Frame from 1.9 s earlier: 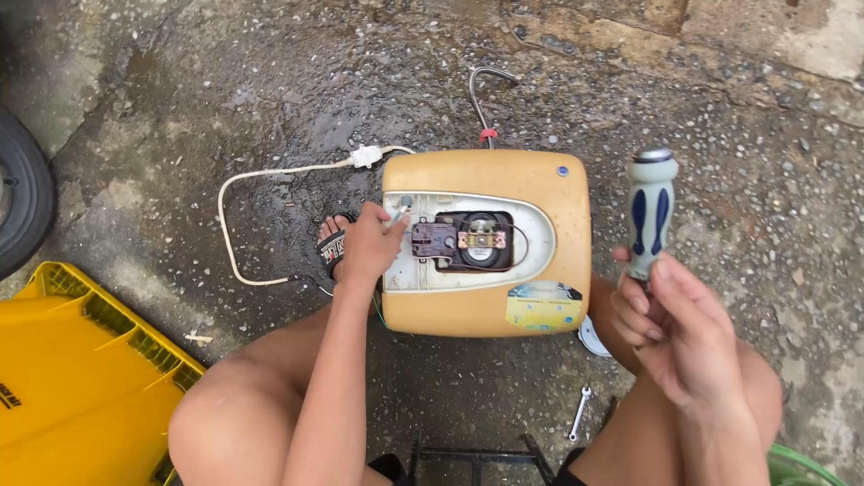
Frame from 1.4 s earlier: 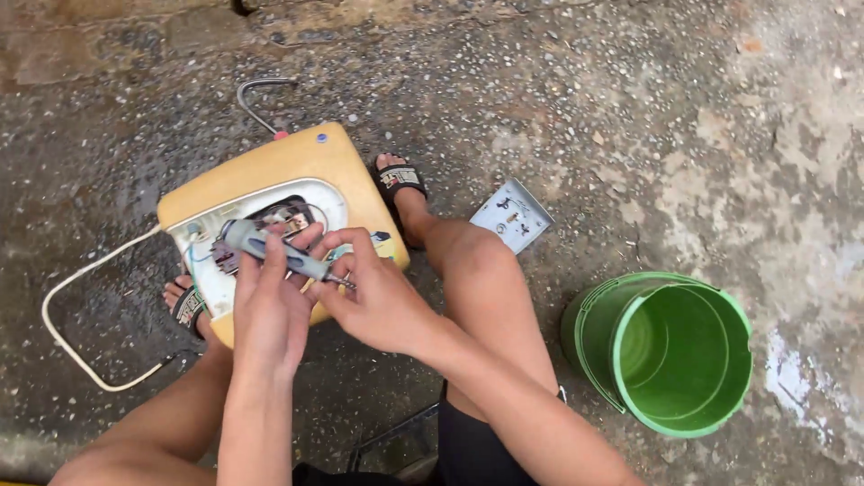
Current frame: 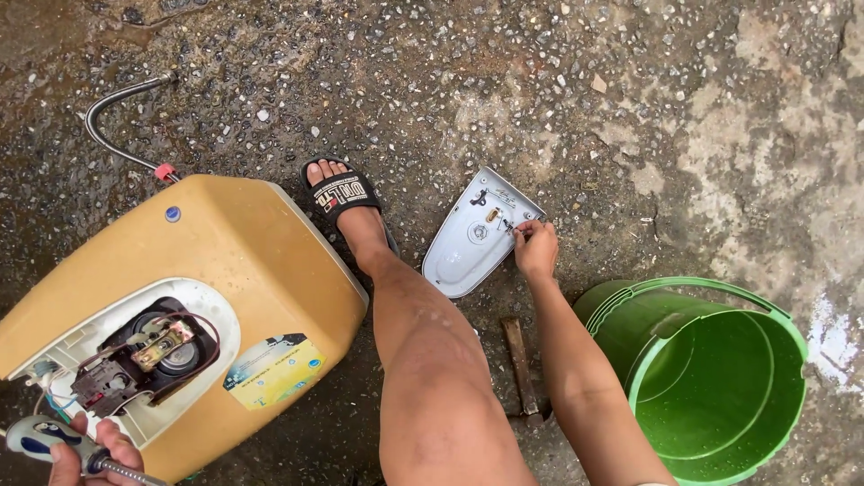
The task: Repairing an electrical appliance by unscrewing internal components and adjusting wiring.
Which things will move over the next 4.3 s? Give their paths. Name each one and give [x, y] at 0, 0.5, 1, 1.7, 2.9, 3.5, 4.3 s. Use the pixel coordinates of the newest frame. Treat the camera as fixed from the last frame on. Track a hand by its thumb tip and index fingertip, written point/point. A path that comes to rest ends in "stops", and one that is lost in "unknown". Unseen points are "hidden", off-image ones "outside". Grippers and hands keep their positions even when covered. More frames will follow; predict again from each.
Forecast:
grey and blue handled screwdriver: [74, 448] outside outside [14, 411] [25, 407] [37, 400] outside
thin blue and brown wires: [53, 396] [53, 396] [53, 396] [55, 396] [68, 394] [86, 394] hidden
small metal screw: [513, 229] [485, 265] outside hidden hidden hidden hidden
left hand: [55, 450]/[81, 423] outside outside [59, 407]/[33, 401] [67, 402]/[41, 397] [79, 398]/[55, 392] outside
right hand: [516, 232]/[517, 231] [492, 258]/[497, 248] outside [79, 389]/[80, 389] [76, 396]/[79, 392] [102, 373]/[104, 378] outside

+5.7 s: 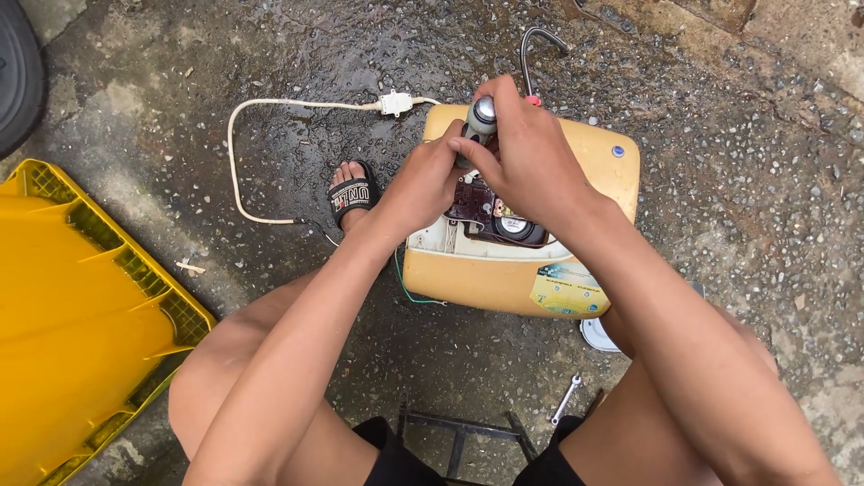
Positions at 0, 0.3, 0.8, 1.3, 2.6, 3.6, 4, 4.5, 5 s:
grey and blue handled screwdriver: [475, 131] [476, 134] [473, 141] [471, 158] [474, 153] [469, 160] [466, 168] [462, 178] [462, 180]
thin green wire: [404, 290] [404, 290] [404, 290] [404, 290] [404, 293] [441, 293] stops
left hand: [456, 165]/[472, 142] [457, 165]/[471, 141] [458, 172]/[473, 139] [469, 184]/[470, 137] [432, 189]/[431, 189] [438, 182]/[439, 190] stops
right hand: [457, 142]/[481, 108] [456, 143]/[480, 111] [459, 159]/[476, 121] [453, 175]/[494, 144] [471, 156]/[499, 144] [451, 173]/[495, 146] [458, 160]/[479, 144] [468, 174]/[486, 158] [480, 185]/[486, 166]

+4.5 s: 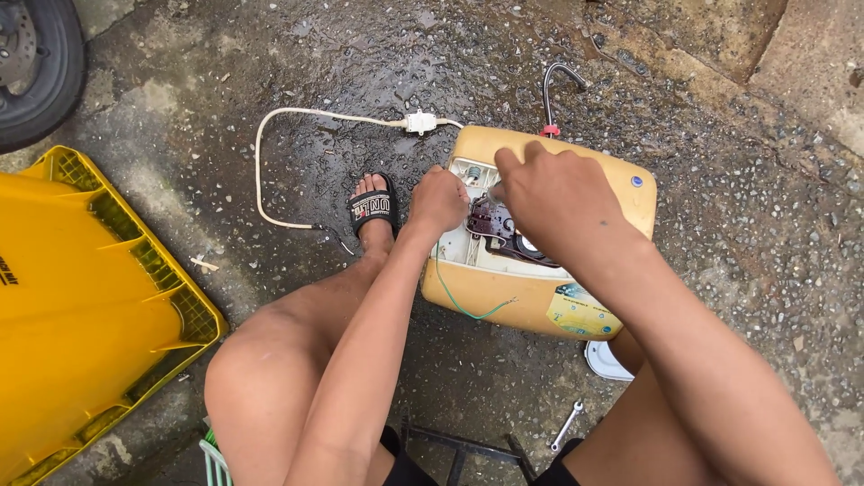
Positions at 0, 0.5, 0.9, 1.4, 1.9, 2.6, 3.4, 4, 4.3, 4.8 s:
grey and blue handled screwdriver: [497, 193] [496, 195] hidden hidden hidden [500, 193] [616, 218] [611, 222] [604, 224] [581, 210]
thin green wire: [456, 305] [457, 305] [458, 310] [457, 315] [455, 315] [471, 341] hidden hidden hidden hidden
left hand: [463, 198]/[466, 204] [462, 198]/[464, 207] [463, 198]/[464, 206] [462, 197]/[463, 205] [460, 195]/[463, 205] [452, 198]/[451, 200] [458, 212]/[456, 209] [454, 214]/[454, 215] [456, 216]/[454, 217] [465, 215]/[462, 225]
right hand: [503, 190]/[521, 177] [513, 201]/[520, 184] [490, 180]/[519, 179] [497, 199]/[505, 178] [485, 194]/[504, 177] [490, 208]/[506, 185] [613, 225]/[616, 205] [612, 230]/[614, 208] [602, 233]/[607, 211] [579, 224]/[584, 201]

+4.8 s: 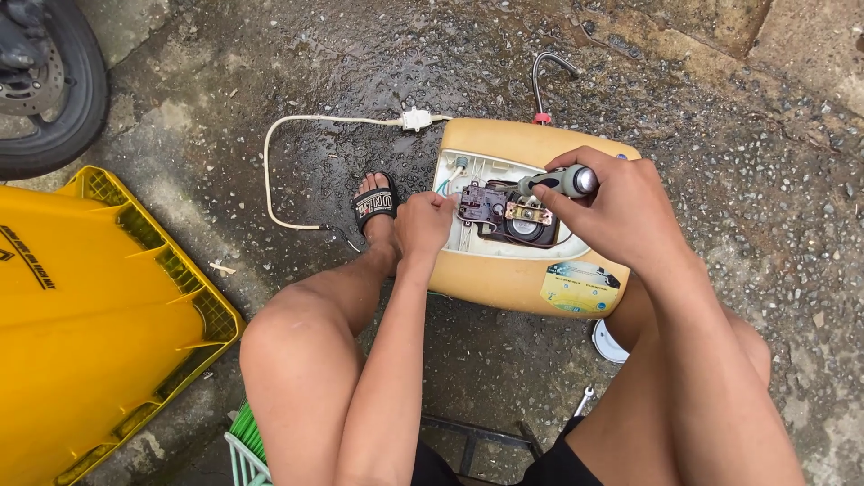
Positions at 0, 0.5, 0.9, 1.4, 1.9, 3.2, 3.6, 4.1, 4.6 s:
grey and blue handled screwdriver: [548, 182] [565, 174] [559, 169] [550, 177] [596, 172] [721, 349] [701, 370] [701, 337] [711, 338]
thin blue and brown wires: [447, 189] [450, 188] [449, 196] [444, 198] [444, 199] [435, 192] [430, 191] [422, 190] [420, 190]
left hand: [454, 202]/[452, 212] [447, 184]/[448, 184] [442, 188]/[444, 195] [438, 205]/[438, 190] [445, 207]/[431, 202] [418, 196]/[412, 203] [414, 194]/[406, 200] [405, 189]/[397, 196] [404, 195]/[396, 201]
right hand: [546, 195]/[551, 173] [560, 187]/[567, 163] [555, 180]/[562, 158] [541, 182]/[550, 166] [592, 170]/[602, 165] [705, 342]/[707, 339] [684, 359]/[684, 358] [686, 332]/[690, 329] [692, 330]/[693, 331]

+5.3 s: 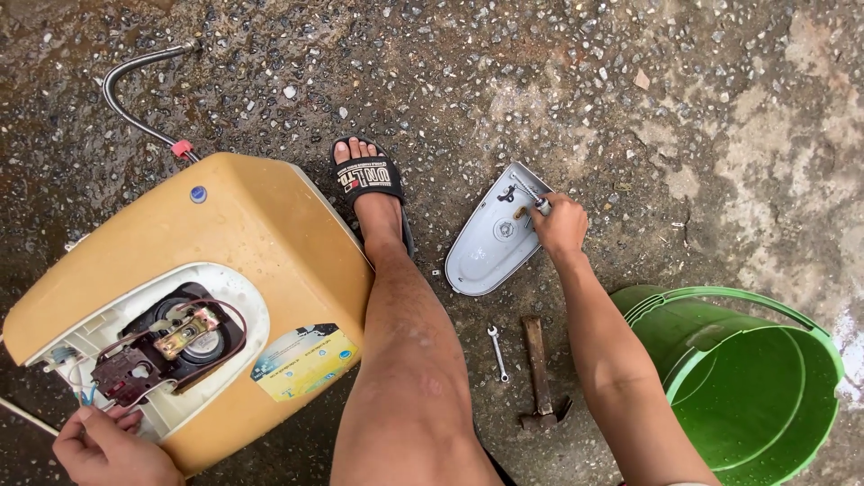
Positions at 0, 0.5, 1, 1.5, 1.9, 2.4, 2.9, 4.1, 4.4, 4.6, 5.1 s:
grey and blue handled screwdriver: [539, 201] [609, 226] outside outside outside outside outside outside outside outside hidden
small metal screw: [528, 209] [506, 203] outside outside outside outside outside hidden hidden hidden hidden
left hand: [81, 411]/[90, 414] outside outside outside outside outside outside [92, 415]/[93, 413] [85, 435]/[64, 431] [1, 476]/outside outside
right hand: [528, 207]/[542, 197] [519, 203]/[520, 189] outside outside outside outside outside outside outside outside outside

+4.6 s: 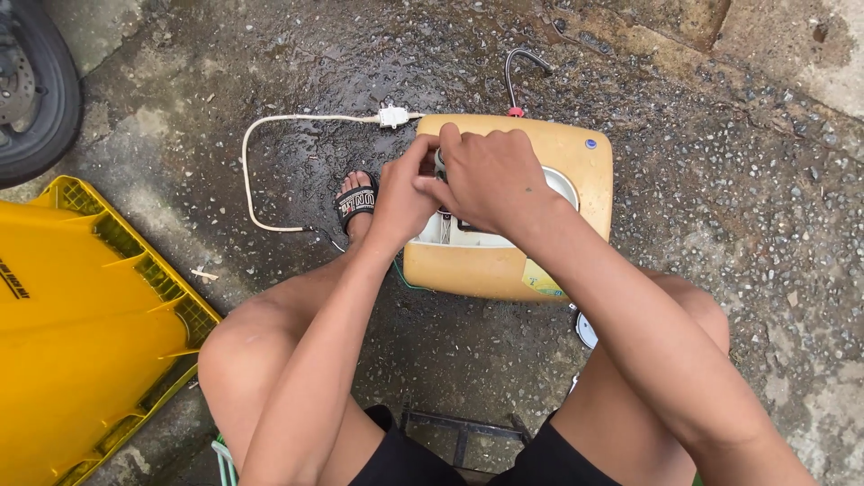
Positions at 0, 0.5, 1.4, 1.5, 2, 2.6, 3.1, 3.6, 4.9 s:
grey and blue handled screwdriver: [440, 163] hidden hidden hidden hidden hidden hidden hidden [527, 229]
left hand: [449, 186]/[446, 151] [469, 197]/[439, 143] [455, 203]/[432, 133] [454, 199]/[431, 138] [430, 202]/[418, 196] [431, 199]/[423, 196] [433, 201]/[426, 198] [434, 202]/[429, 195] [423, 193]/[424, 188]
right hand: [422, 182]/[461, 159] [439, 153]/[458, 155] [442, 180]/[448, 156] [428, 179]/[457, 160] [458, 172]/[449, 165] [451, 163]/[465, 162] [438, 188]/[447, 178] [445, 176]/[461, 167] [549, 227]/[545, 232]

